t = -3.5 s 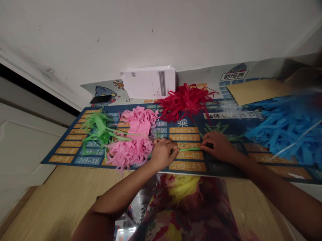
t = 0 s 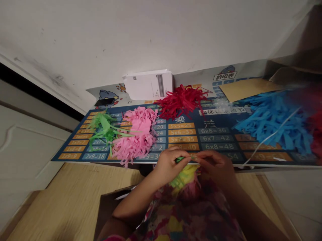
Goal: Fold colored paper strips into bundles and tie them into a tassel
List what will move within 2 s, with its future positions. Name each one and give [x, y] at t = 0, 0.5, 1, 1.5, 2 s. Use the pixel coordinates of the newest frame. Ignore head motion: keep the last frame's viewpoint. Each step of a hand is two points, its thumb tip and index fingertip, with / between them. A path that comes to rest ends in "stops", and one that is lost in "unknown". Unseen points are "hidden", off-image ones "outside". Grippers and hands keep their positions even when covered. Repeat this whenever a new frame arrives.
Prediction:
green fringed paper strip: [181, 160] [183, 160] [182, 158] [198, 160] [198, 160]
left hand: [191, 157]/[192, 160] [197, 163]/[195, 157] [194, 160]/[193, 160] [196, 162]/[199, 162] [195, 158]/[198, 160]
right hand: [195, 158]/[195, 157] [196, 162]/[195, 160] [197, 161]/[198, 161] [202, 161]/[201, 162] [201, 158]/[200, 160]

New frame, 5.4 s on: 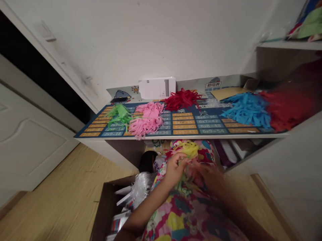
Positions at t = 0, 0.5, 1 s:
white string: hidden [202, 165] [193, 164]
left hand: [189, 160]/[187, 160] [190, 167]/[190, 168] [185, 161]/[183, 161]
right hand: [198, 164]/[203, 175] [217, 151]/[216, 152] [195, 166]/[195, 175]

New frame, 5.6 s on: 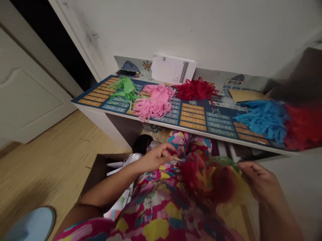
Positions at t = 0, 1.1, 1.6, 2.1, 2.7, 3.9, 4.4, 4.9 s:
green fringed paper strip: [225, 163] [220, 148] [216, 147] [206, 145] hidden hidden hidden hidden
multicolored paper tassel bunch: [209, 179] [204, 164] [198, 164] [210, 162] [192, 165] [186, 160] [197, 167] [207, 173]
white string: [179, 160] [180, 137] [195, 157] [212, 179] [201, 169] [207, 146] [225, 167] [244, 190]
left hand: [177, 160]/[176, 154] [169, 129]/[165, 136] [194, 138]/[196, 142] unknown
right hand: [237, 166]/[236, 170] [231, 152]/[229, 156] [218, 151]/[215, 155] [222, 158]/[224, 164] [214, 159]/[213, 158] [222, 152]/[219, 156] unknown

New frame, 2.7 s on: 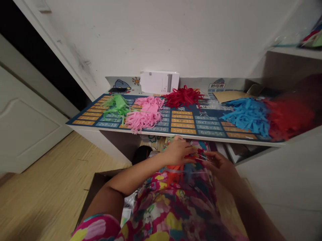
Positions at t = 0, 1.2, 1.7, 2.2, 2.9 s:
multicolored paper tassel bunch: [185, 169] [174, 165] [186, 170] [197, 174] [194, 174]
white string: [194, 172] [193, 148] [212, 166] [234, 186] [206, 155]
left hand: [198, 165]/[196, 152] [183, 145]/[177, 149] unknown
right hand: [203, 160]/[204, 159] [208, 152]/[207, 156] unknown

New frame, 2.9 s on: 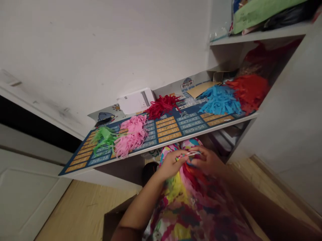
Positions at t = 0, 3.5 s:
multicolored paper tassel bunch: [186, 178] [139, 176]
white string: [192, 155] [171, 164]
left hand: [189, 156]/[191, 157] [141, 177]/[146, 166]

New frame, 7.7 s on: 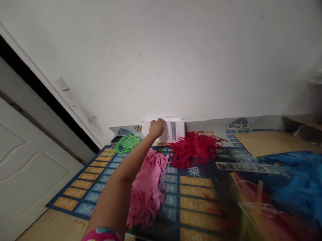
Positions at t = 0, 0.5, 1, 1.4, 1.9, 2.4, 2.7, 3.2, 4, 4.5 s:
white packaging card: [164, 130] [162, 130] [134, 154] outside outside outside outside hidden hidden outside
left hand: [163, 126]/[164, 122] [158, 123]/[158, 124] [157, 158]/[163, 160] unknown

